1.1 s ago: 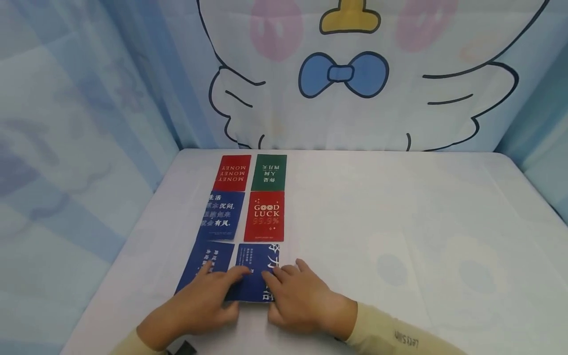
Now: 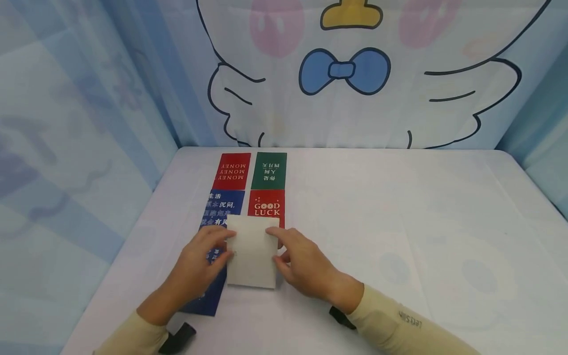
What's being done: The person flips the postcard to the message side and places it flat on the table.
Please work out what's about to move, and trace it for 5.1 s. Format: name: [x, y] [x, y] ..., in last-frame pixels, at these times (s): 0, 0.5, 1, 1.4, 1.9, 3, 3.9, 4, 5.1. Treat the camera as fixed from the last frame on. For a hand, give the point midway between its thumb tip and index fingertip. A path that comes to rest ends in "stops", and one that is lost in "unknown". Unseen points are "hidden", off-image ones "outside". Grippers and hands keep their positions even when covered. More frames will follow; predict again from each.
blue postcard with large white characters: [253, 251] [254, 265] [252, 279] stops
red GOOD LUCK postcard: [266, 213] [266, 213] [266, 213] [266, 213] [266, 213] [266, 214] [260, 200] [260, 198] [262, 207]
left hand: [236, 242] [241, 256] [242, 269] [242, 269] [245, 258] [265, 223] [250, 192] [249, 189] [255, 203]
right hand: [272, 245] [269, 257] [268, 270] [269, 269] [273, 258] [279, 225] [282, 194] [283, 191] [278, 204]

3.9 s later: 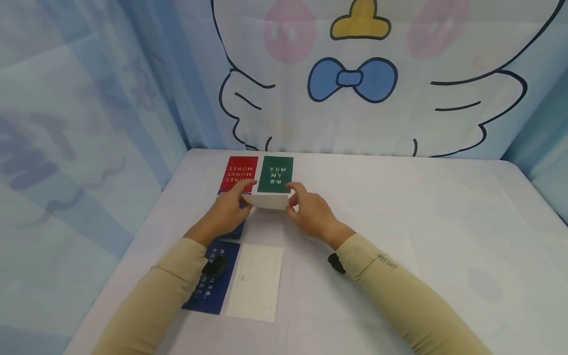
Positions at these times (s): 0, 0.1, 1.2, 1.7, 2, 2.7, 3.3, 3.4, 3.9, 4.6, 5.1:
red GOOD LUCK postcard: [267, 201] [267, 199] [269, 209] [268, 217] stops
left hand: [258, 194] [257, 191] [262, 205] [262, 212] [262, 214] [263, 215] [269, 183] stops
right hand: [289, 196] [289, 194] [284, 206] [283, 215] [282, 216] [283, 217] [290, 187] [290, 183] [285, 187] [286, 186] [289, 182]

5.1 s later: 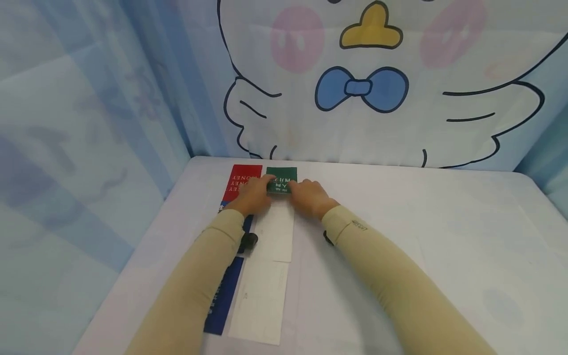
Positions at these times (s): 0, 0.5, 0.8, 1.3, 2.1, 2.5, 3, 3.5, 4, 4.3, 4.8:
green postcard: [281, 180] [280, 174] [281, 172] [283, 166] [281, 176] [280, 180] [280, 182] stops
left hand: [275, 188] [268, 171] [265, 159] [270, 163] [274, 180] [274, 185] [274, 186] [275, 187] [274, 188] [275, 185] [256, 205]
right hand: [294, 191] [298, 173] [303, 157] [301, 162] [295, 177] [293, 181] [293, 186] [293, 189] [293, 190] [293, 188] [283, 210]

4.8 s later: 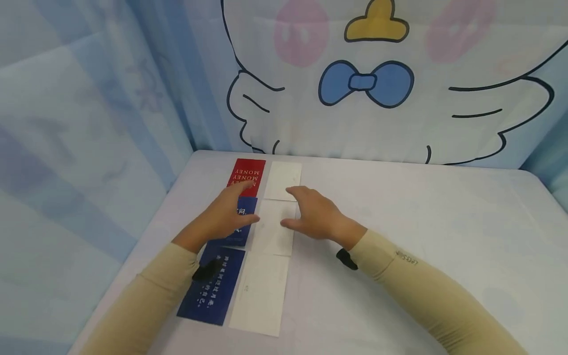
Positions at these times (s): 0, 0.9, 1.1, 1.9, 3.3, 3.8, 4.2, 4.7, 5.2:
blue postcard with two lines of text: [213, 283] [211, 286] [209, 287] [208, 283] [195, 252] [200, 263] [203, 271] [206, 276] [207, 279]
left hand: [258, 200] [209, 290] [207, 297] [206, 294] [173, 249] [190, 261] [196, 268] [202, 273] [201, 276]
right hand: [285, 206] [230, 290] [229, 297] [227, 296] [224, 239] [220, 256] [224, 262] [228, 269] [227, 270]

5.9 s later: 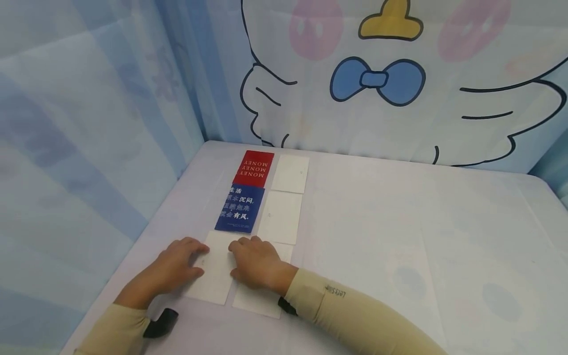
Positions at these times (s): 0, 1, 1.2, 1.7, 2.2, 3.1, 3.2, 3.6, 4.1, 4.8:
blue postcard with four lines of text: [240, 209] [240, 209] [240, 209] [241, 207] [241, 204] [236, 199] [233, 195] [235, 191] [234, 189] [239, 202]
left hand: [209, 260] [233, 213] [241, 212] [241, 212] [238, 211] [227, 202] [225, 194] [218, 177] [222, 183] [231, 197]
right hand: [235, 261] [257, 217] [251, 219] [248, 217] [249, 212] [255, 202] [255, 196] [255, 182] [249, 187] [253, 199]

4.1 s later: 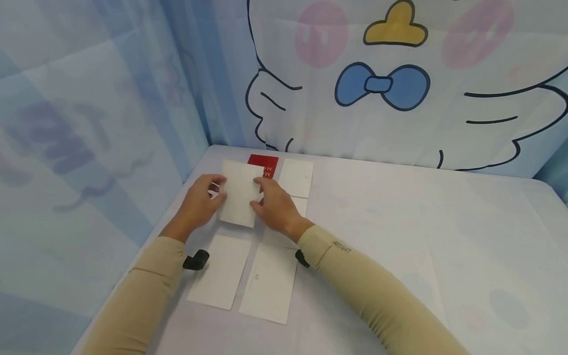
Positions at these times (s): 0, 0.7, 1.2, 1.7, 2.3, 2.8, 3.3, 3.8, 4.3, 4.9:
blue postcard with four lines of text: [240, 193] [244, 206] [244, 210] [245, 213] stops
left hand: [227, 187] [236, 201] [237, 207] [237, 209] [239, 212] [243, 187] [254, 177] stops
right hand: [255, 192] [258, 203] [259, 209] [260, 214] [258, 213] [267, 193] [269, 184] stops

